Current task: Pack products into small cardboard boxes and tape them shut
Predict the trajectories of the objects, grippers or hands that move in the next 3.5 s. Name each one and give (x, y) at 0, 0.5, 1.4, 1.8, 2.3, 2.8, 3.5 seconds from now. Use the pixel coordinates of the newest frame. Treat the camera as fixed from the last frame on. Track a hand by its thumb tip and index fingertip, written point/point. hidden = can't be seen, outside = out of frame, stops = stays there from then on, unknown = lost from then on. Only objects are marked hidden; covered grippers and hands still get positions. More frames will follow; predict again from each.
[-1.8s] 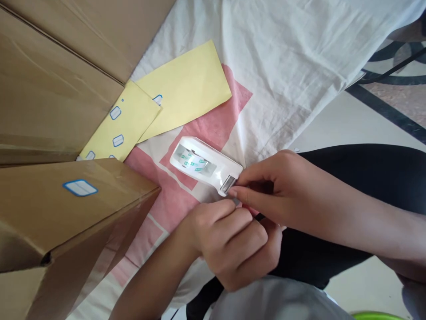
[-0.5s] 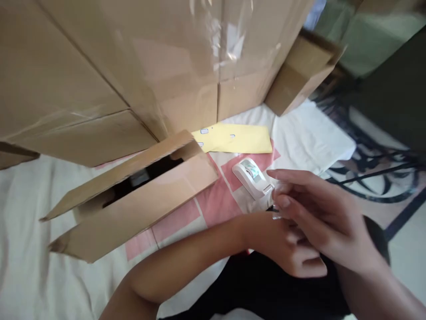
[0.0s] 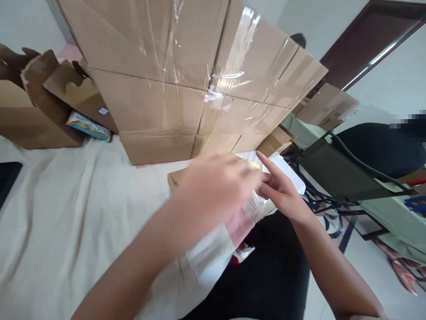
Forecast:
small cardboard box: (178, 180) (211, 193) (208, 194) (209, 194) (208, 194) (210, 191) (211, 204)
strip of clear tape: (256, 191) (228, 173) (218, 175) (217, 177) (218, 177) (220, 180) (225, 202)
left hand: (251, 182)/(245, 191) (210, 176)/(209, 166) (212, 165)/(214, 159) (210, 167)/(214, 159) (211, 167)/(214, 158) (213, 166)/(211, 157) (223, 181)/(223, 172)
right hand: (258, 181)/(256, 151) (224, 165)/(227, 145) (220, 174)/(218, 156) (221, 179)/(215, 159) (222, 180)/(214, 160) (225, 188)/(222, 170) (230, 226)/(222, 211)

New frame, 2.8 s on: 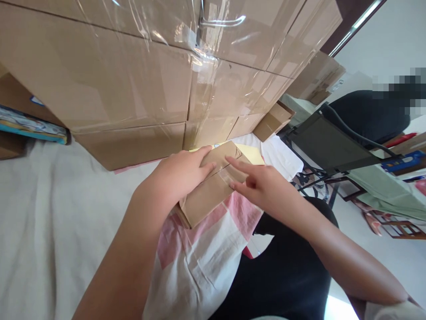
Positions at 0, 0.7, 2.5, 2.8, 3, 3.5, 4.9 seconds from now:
small cardboard box: (212, 187) (214, 200) hidden hidden hidden (292, 125) hidden
strip of clear tape: (225, 176) (233, 200) hidden hidden hidden hidden hidden
left hand: (216, 160)/(209, 148) (231, 178)/(226, 165) (225, 171)/(218, 179) (222, 171)/(215, 178) (221, 172)/(214, 178) (221, 171)/(217, 177) (249, 213)/(222, 207)
right hand: (233, 185)/(226, 163) (242, 224)/(235, 214) unknown

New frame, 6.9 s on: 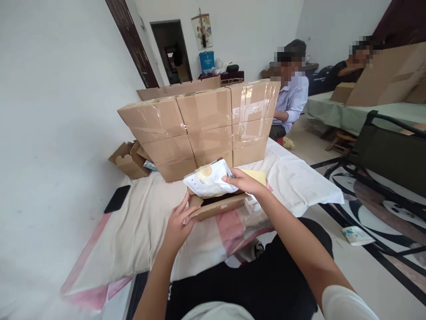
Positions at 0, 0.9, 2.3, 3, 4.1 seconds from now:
small cardboard box: (216, 204) (217, 199) (219, 198) (216, 193) (219, 210)
white snack packet: (210, 180) (212, 192) (225, 191) (216, 193) (210, 205)
left hand: (194, 216)/(200, 209) (197, 215)/(203, 207) (219, 191)/(214, 196) (212, 183)/(212, 185) (190, 206)/(189, 210)
right hand: (223, 178)/(218, 176) (227, 189)/(223, 188) (238, 179)/(233, 181) (231, 183)/(230, 186) (233, 180)/(235, 187)

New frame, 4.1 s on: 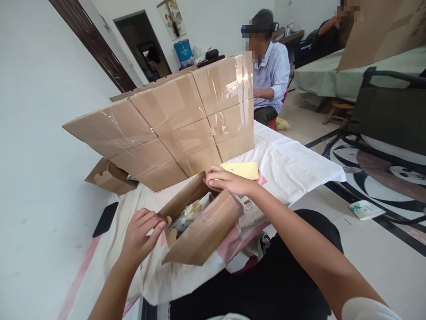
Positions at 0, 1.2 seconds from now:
small cardboard box: (198, 220) (190, 218)
left hand: (164, 222)/(166, 225) (168, 222)/(168, 207)
right hand: (210, 183)/(214, 190) (205, 196)/(205, 195)

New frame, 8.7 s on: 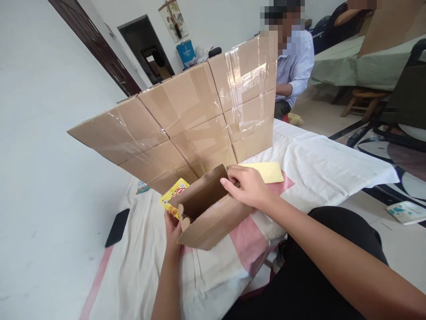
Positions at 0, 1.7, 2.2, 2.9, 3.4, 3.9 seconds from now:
small cardboard box: (210, 211) (205, 210) (210, 218) (196, 212) (197, 219) (204, 227)
yellow snack box: (174, 196) (118, 210) (199, 200) (204, 213) (218, 213) (225, 212)
left hand: (185, 214)/(173, 202) (136, 231)/(90, 232) (187, 229)/(178, 205) (200, 230)/(195, 208) (206, 231)/(217, 219) (210, 258)/(204, 248)
right hand: (222, 180)/(237, 185) (219, 184)/(237, 192) (233, 188)/(235, 192) (234, 184)/(239, 192) (237, 185)/(233, 184) (238, 179)/(239, 180)

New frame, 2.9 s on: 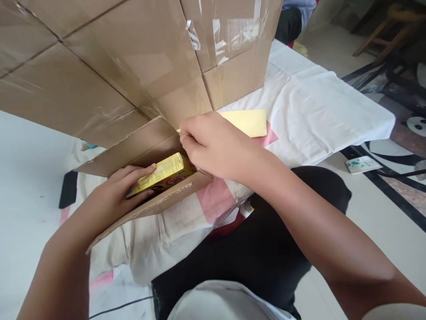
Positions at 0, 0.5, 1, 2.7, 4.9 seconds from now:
small cardboard box: (152, 173) (154, 180) (166, 187) (176, 168) (177, 143)
white tape dispenser: hidden hidden (235, 180) (235, 180) (249, 161)
yellow snack box: (158, 175) (169, 179) (176, 177) (151, 168) hidden
left hand: (153, 195)/(149, 169) (153, 200)/(169, 185) (152, 234)/(155, 216) (110, 214)/(117, 176) (258, 217)/(260, 223)
right hand: (190, 138)/(197, 150) (196, 139)/(186, 137) (199, 128)/(198, 130) (192, 165)/(176, 148) (229, 158)/(231, 147)

